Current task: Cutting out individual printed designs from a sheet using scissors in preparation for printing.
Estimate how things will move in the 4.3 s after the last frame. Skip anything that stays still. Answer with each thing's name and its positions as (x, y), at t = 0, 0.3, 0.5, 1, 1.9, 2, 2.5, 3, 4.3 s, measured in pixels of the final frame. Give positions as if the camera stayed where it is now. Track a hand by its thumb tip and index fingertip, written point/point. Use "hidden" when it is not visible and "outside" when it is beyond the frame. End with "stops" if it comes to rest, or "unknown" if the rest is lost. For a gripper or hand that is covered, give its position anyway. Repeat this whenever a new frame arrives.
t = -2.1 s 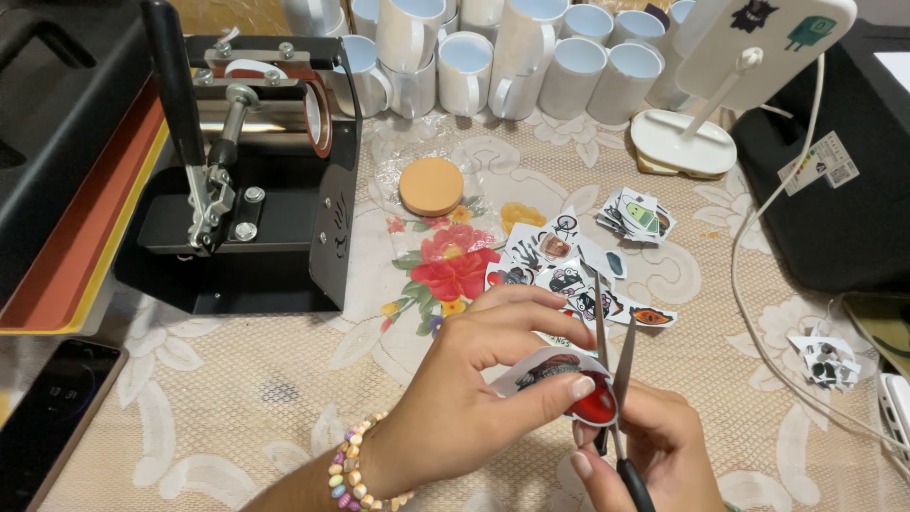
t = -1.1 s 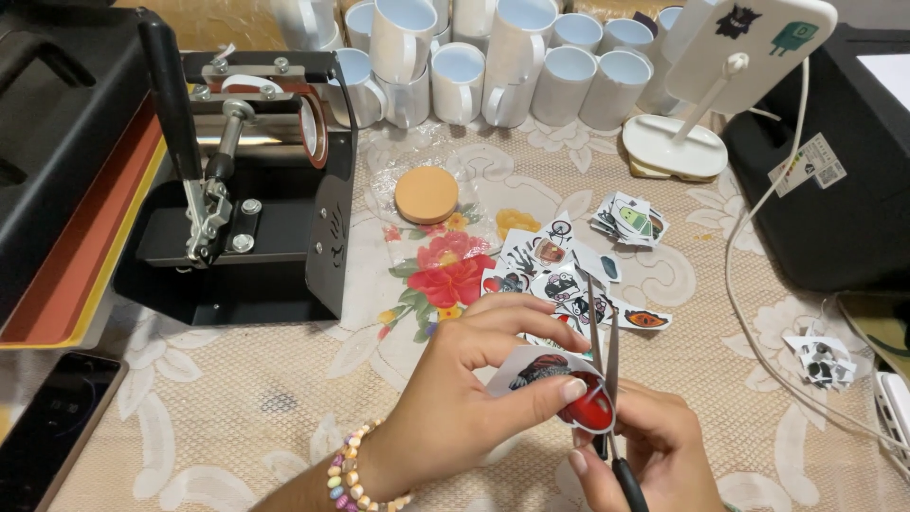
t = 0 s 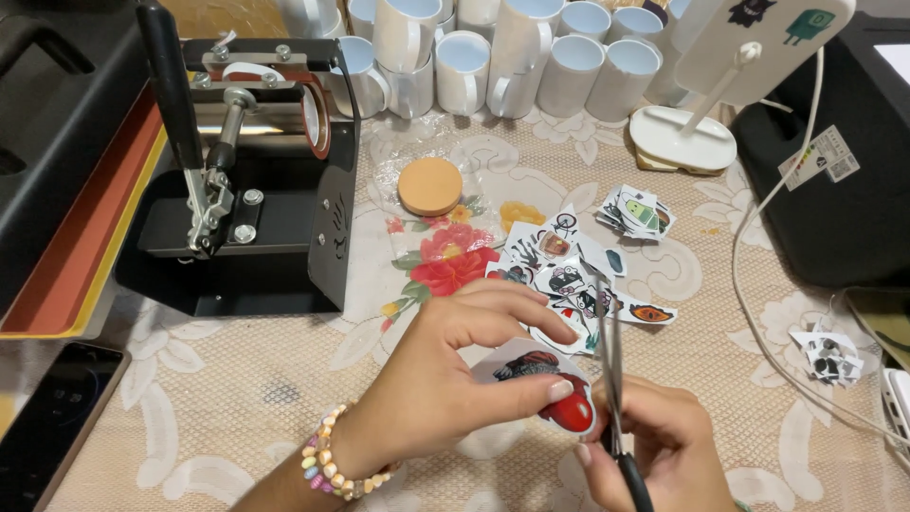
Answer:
black-handled scissors: (616, 420) (810, 349) (882, 329) (663, 397) (602, 426) (603, 426) (601, 429) (596, 436) (597, 442)
printed paper design with red balloon: (547, 384) (542, 383) (563, 370) (552, 362) (570, 374) (570, 374) (567, 374) (560, 378) (558, 398)
left hand: (565, 388)/(554, 378) (567, 391)/(573, 374) (561, 373)/(589, 365) (561, 357)/(542, 369) (575, 370)/(537, 389) (576, 373)/(543, 388) (572, 370)/(536, 389) (566, 376)/(506, 391) (566, 400)/(530, 416)
right hand: (578, 442)/(580, 404) (729, 373)/(735, 380) outside (620, 440)/(612, 416) (552, 452)/(576, 456) (553, 453)/(577, 456) (555, 452)/(578, 456) (547, 456)/(570, 462) (554, 469)/(550, 439)

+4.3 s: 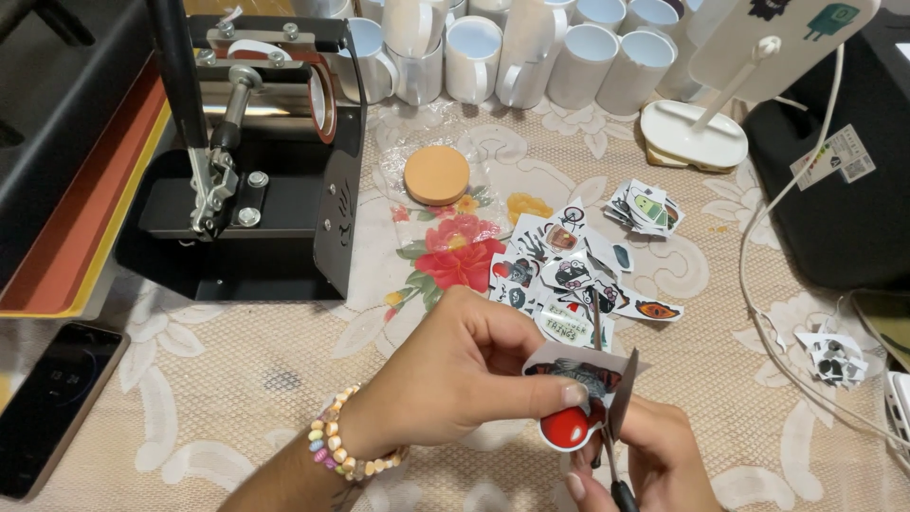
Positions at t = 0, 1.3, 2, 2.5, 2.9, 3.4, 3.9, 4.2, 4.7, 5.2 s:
black-handled scissors: (609, 438) (606, 446) (616, 443) (622, 439) (625, 434) (623, 431) stops
printed paper design with red balloon: (573, 393) (572, 405) (584, 404) (588, 405) (593, 405) (599, 413) (600, 413) (599, 405) (591, 397) (585, 391)
left hand: (582, 395)/(544, 411) (579, 406)/(552, 421) (587, 406)/(576, 407) (592, 410)/(593, 401) (595, 410)/(598, 404) (600, 422)/(599, 414) (605, 430)/(598, 415) (599, 421)/(604, 398) (588, 403)/(595, 382) (581, 388)/(585, 379)
right hand: (564, 464)/(560, 434) (564, 477)/(586, 483) (571, 471)/(587, 471) (582, 467)/(575, 401) (585, 466)/(597, 391) (582, 463)/(606, 391) (574, 454)/(577, 407) (578, 453)/(584, 400) (582, 453)/(567, 411) (578, 451)/(577, 429)

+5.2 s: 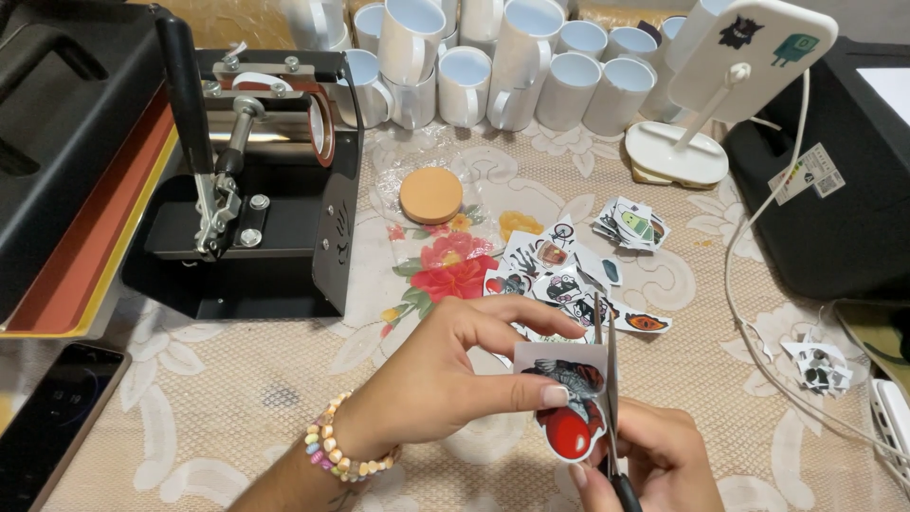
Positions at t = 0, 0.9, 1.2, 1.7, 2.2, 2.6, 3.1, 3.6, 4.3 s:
printed paper design with red balloon: (566, 397) (568, 391) (570, 391) (565, 390) (561, 394) (568, 397) (577, 401) (549, 408) (563, 367)
left hand: (562, 394)/(566, 386) (585, 374)/(585, 396) (588, 377)/(599, 371) (586, 378)/(579, 398) (588, 384)/(588, 382) (590, 388)/(586, 397) (603, 392)/(593, 414) (578, 411)/(571, 404) (590, 375)/(590, 395)
right hand: (566, 458)/(565, 437) (566, 425)/(571, 423) (567, 437)/(568, 415) (566, 439)/(573, 443) (565, 447)/(566, 417) (568, 446)/(575, 382) (580, 449)/(591, 382) (576, 463)/(590, 467) (563, 448)/(585, 449)

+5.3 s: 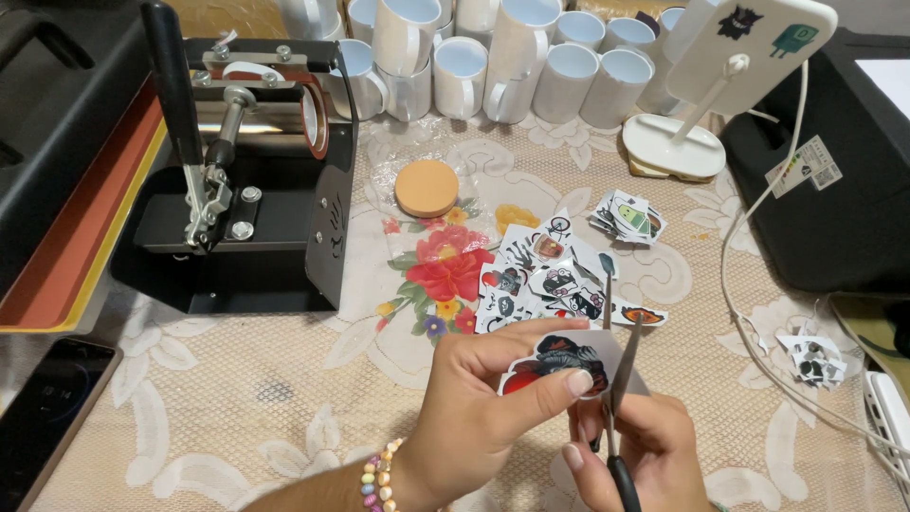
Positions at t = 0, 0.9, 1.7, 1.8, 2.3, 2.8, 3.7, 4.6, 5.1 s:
black-handled scissors: (611, 420) (607, 427) (605, 424) (605, 424) (609, 420) (590, 397) (530, 404) (534, 398) (533, 396)
printed paper design with red balloon: (559, 368) (556, 376) (556, 376) (556, 375) (560, 373) (551, 347) (494, 376) stops
left hand: (586, 381)/(580, 400) (581, 393)/(586, 379) (580, 392)/(578, 378) (580, 392)/(581, 379) (584, 389)/(582, 379) (576, 357)/(577, 361) (513, 370)/(499, 403) (514, 362)/(492, 393) (513, 361)/(501, 384)
right hand: (571, 445)/(583, 394) (571, 451)/(586, 410) (567, 449)/(567, 410) (564, 446)/(566, 430) (567, 444)/(576, 429) (550, 420)/(569, 424) (506, 428)/(516, 429) (508, 417)/(521, 426) (507, 415)/(519, 426)

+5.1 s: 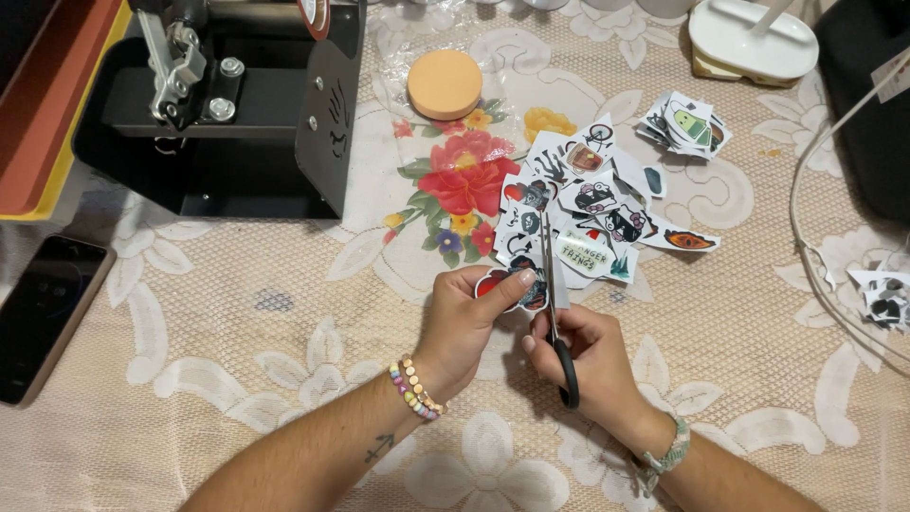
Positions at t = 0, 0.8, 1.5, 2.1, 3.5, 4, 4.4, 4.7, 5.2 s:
left hand: (533, 276)/(518, 301) (535, 279)/(513, 312) (531, 273)/(506, 300) (546, 291)/(520, 319) (539, 290)/(501, 306) (530, 298)/(526, 298) stops
right hand: (522, 337)/(534, 349) (526, 339)/(538, 351) (527, 349)/(524, 286) (525, 341)/(536, 339) (530, 343)/(542, 349) (525, 355)/(538, 359) stops

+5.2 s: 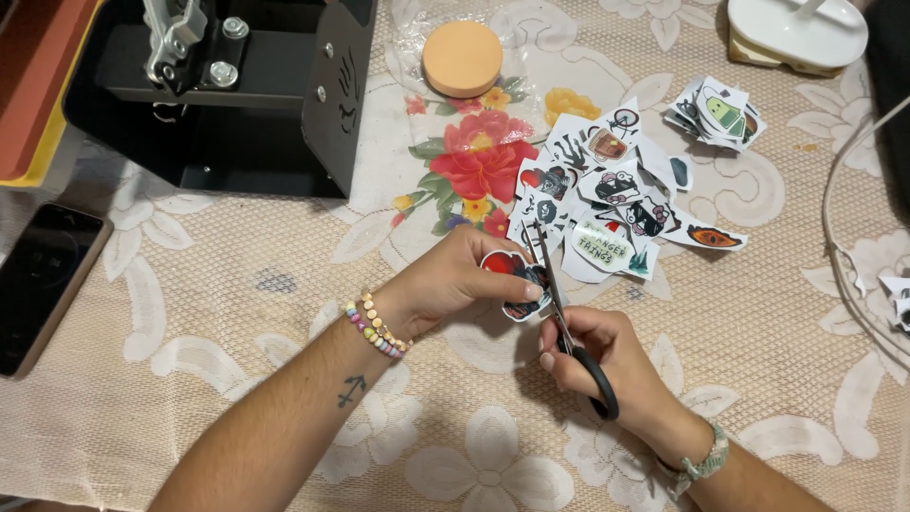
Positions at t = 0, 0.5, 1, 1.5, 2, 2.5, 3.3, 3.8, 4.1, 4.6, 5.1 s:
black-handled scissors: (562, 327) (570, 323) (578, 320) stops
printed paper design with red balloon: (518, 283) (527, 284) (535, 285) (538, 285) (539, 286) (538, 277) (534, 270) (537, 278) (538, 279) (535, 268) (538, 279)
left hand: (541, 295)/(539, 292) (553, 293)/(554, 287) (561, 289)/(530, 304) (567, 288)/(547, 318) (567, 290)/(551, 314) (557, 278)/(533, 297) (549, 268)/(539, 284) (557, 278)/(538, 295) (557, 279)/(529, 297) (551, 269)/(533, 283) (555, 284)/(528, 296)
right hand: (537, 354)/(544, 358) (540, 349)/(550, 353) (548, 341)/(556, 347) (548, 336)/(558, 342) stops

